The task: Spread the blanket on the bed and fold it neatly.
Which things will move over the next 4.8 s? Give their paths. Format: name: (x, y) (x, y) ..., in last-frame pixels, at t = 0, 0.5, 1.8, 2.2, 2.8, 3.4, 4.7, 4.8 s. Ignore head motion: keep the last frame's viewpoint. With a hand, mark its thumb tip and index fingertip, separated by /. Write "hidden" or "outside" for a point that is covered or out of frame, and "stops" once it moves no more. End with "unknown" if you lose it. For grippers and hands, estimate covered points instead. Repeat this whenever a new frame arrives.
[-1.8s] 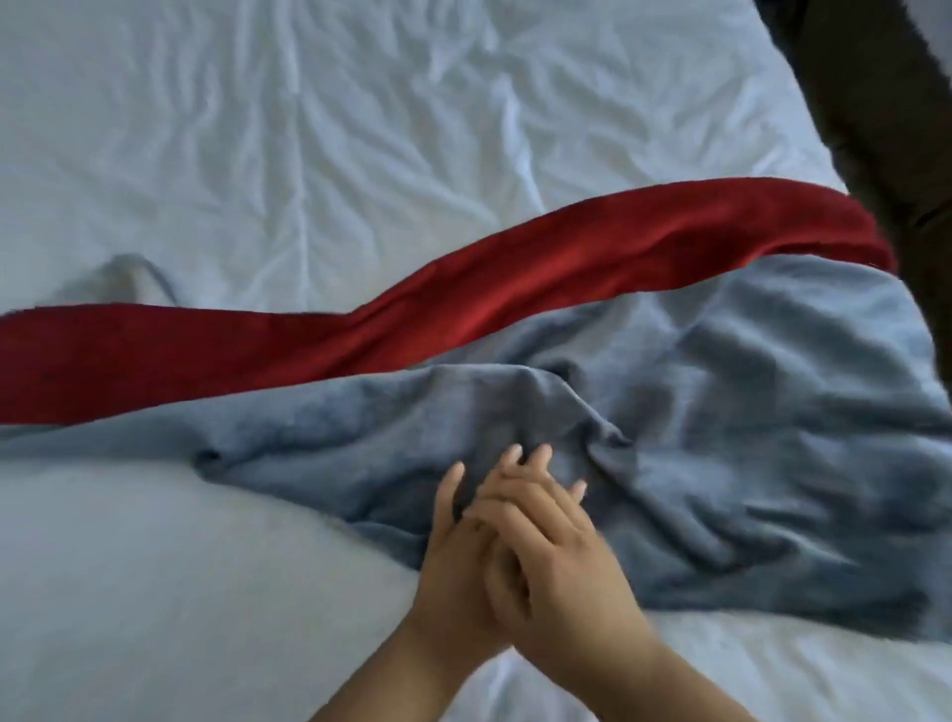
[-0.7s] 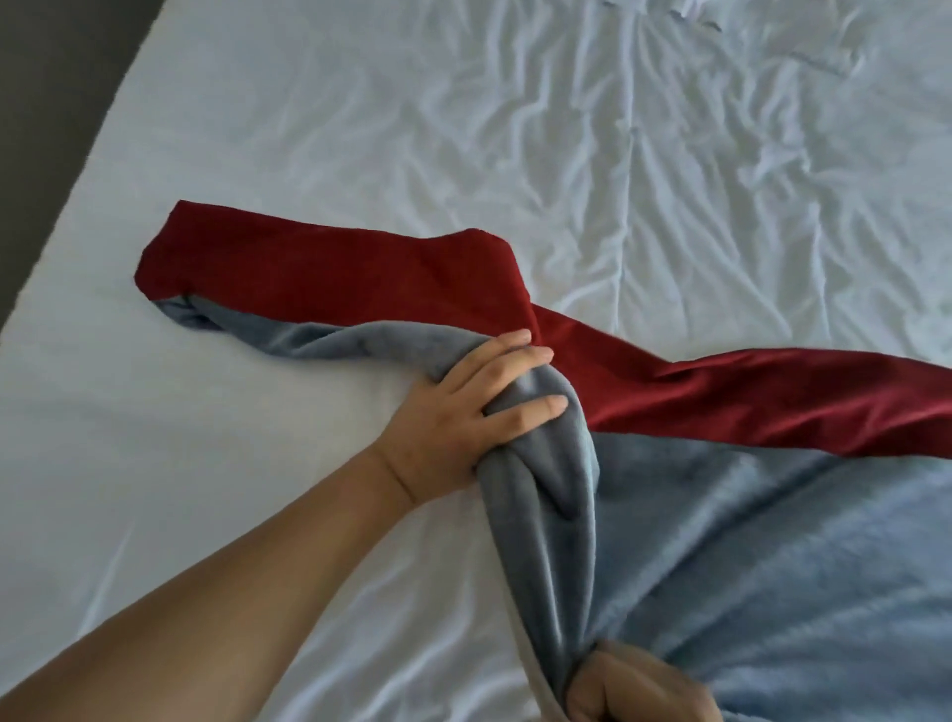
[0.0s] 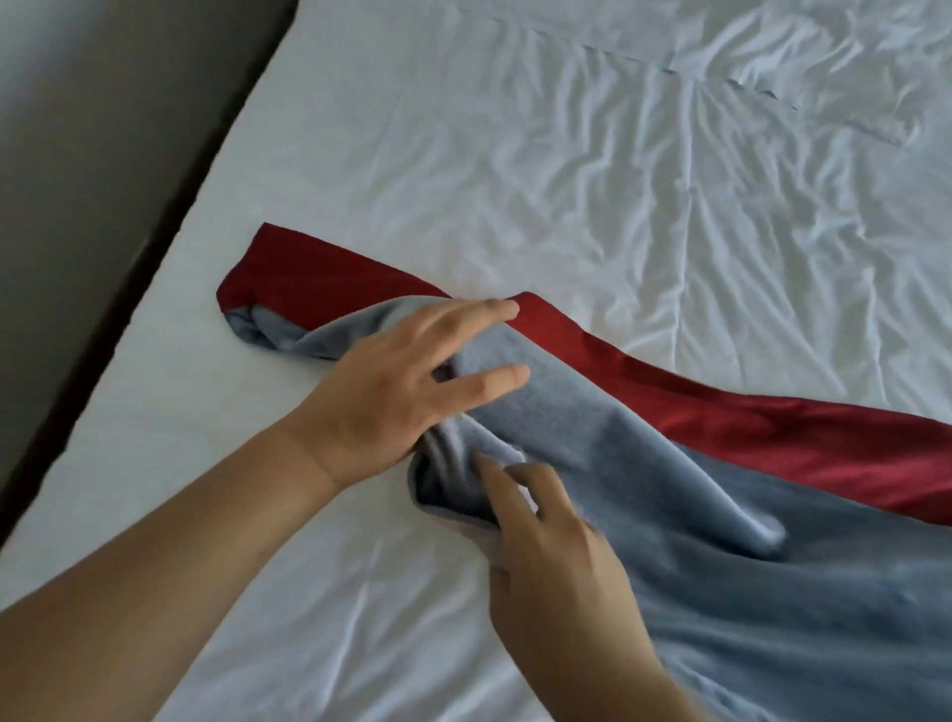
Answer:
blue-gray blanket with red stripe: hidden (500, 493) (275, 490) (167, 473) (263, 511) (482, 495) (521, 410) (539, 434)

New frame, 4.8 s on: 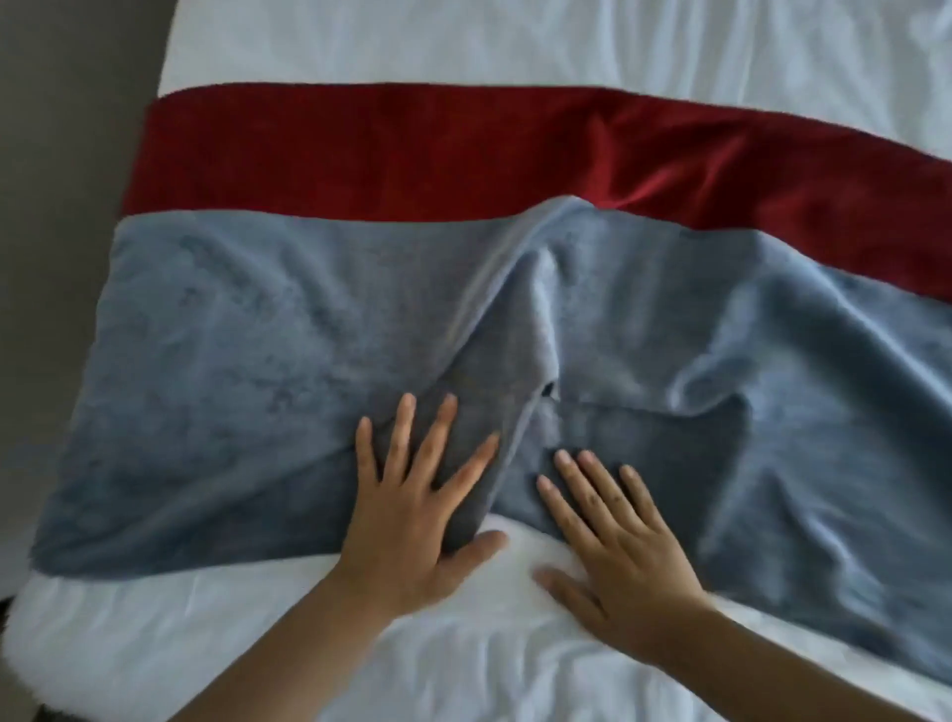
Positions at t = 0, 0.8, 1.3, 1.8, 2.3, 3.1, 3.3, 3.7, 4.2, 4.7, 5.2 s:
blue-gray blanket with red stripe: (565, 327) (639, 439) (631, 432) (485, 394) (415, 378) (639, 418) (660, 400) (719, 370) (807, 396) (896, 433) (804, 413)
left hand: (500, 525)/(487, 433) (472, 676)/(493, 595) (320, 557)/(364, 466) (230, 528)/(246, 472) (95, 556)/(65, 463) (661, 320)/(658, 255) (714, 243)/(725, 192) (739, 170)/(738, 126) (813, 672)/(808, 557) (916, 705)/(951, 678) (862, 710)/(884, 638)
right hand: (543, 565)/(547, 477) (746, 710)/(670, 667) (655, 716)/(579, 607) (302, 592)/(257, 486) (173, 576)/(117, 507) (701, 321)/(703, 266) (821, 269)/(837, 228) (828, 219)/(831, 162) (866, 630)/(878, 548) outside outside/(946, 597)

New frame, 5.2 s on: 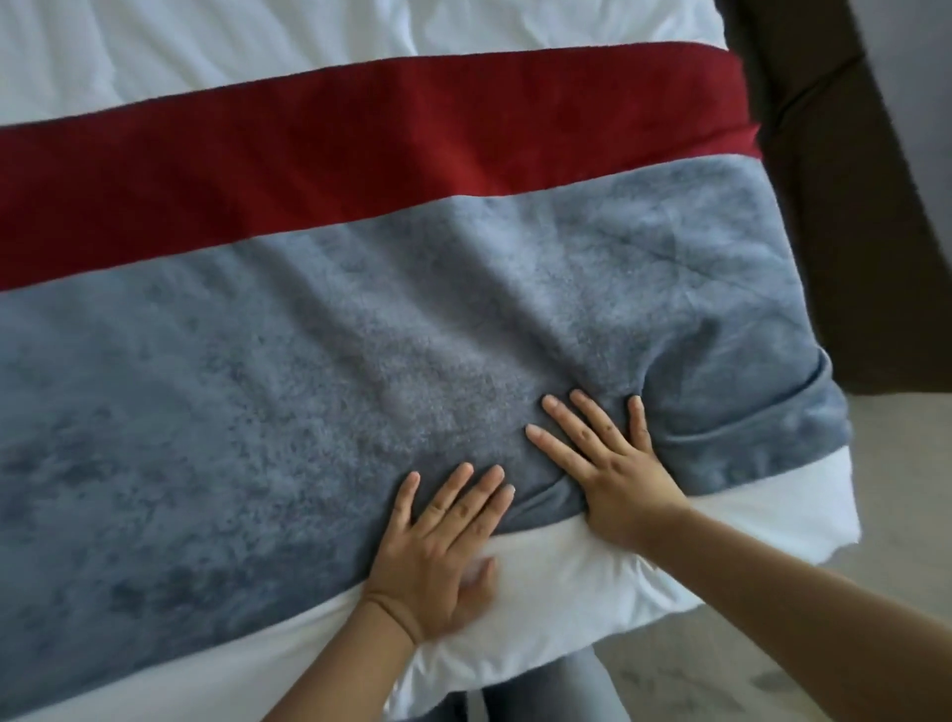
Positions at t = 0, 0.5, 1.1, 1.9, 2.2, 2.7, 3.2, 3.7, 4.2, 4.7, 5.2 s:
blue-gray blanket with red stripe: (357, 320) (383, 323) (552, 293) (543, 278) (532, 286) (545, 285) (542, 273) (541, 283) (553, 276) (583, 271) (541, 295)
left hand: (493, 553)/(500, 482) (485, 554)/(494, 476) (760, 441)/(782, 356) (744, 426)/(767, 383) (771, 448)/(762, 385) (804, 392)/(793, 321) (780, 286)/(749, 214) (773, 276)/(742, 202) (761, 272)/(740, 202) (754, 279)/(740, 215) (721, 340)/(689, 273)
right hand: (585, 481)/(532, 421) (599, 489)/(540, 419) (821, 405)/(777, 366) (658, 130)/(645, 75) (633, 119)/(628, 53) (615, 133)/(639, 46) (685, 10)/(659, 27) (694, 94)/(682, 53) (744, 60)/(722, 46) (764, 234)/(759, 188) (764, 275)/(764, 221)

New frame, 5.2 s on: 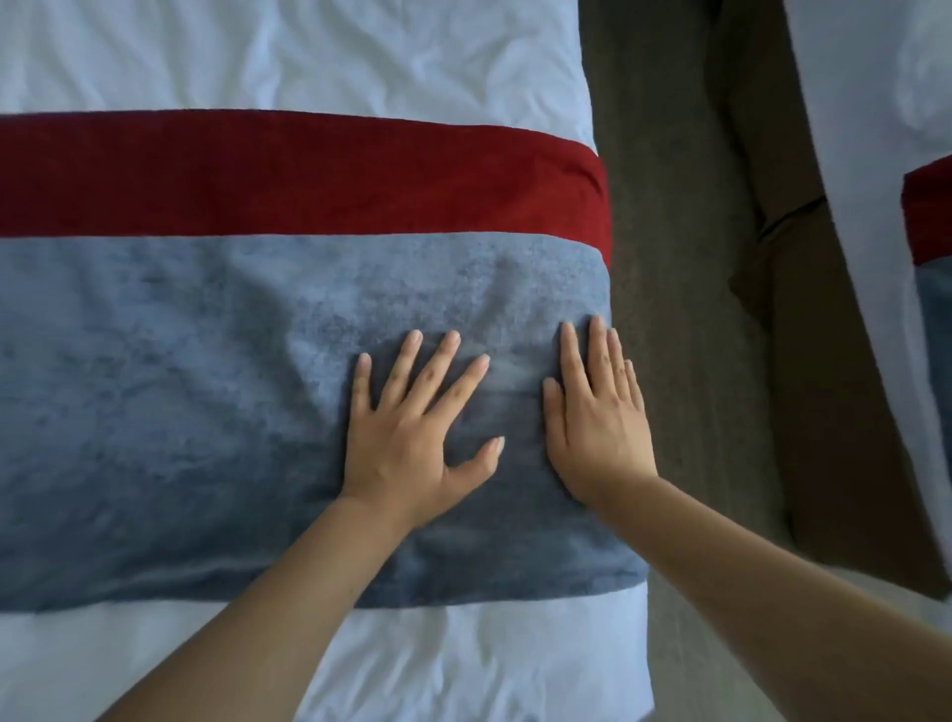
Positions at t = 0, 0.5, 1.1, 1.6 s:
blue-gray blanket with red stripe: (283, 342) (205, 351) (119, 365) (96, 363)
left hand: (491, 436)/(475, 358) (279, 436)/(250, 364) (99, 447)/(48, 385) outside
right hand: (553, 378)/(573, 324) (249, 500)/(249, 416) (315, 393)/(336, 319) (301, 400)/(327, 326)

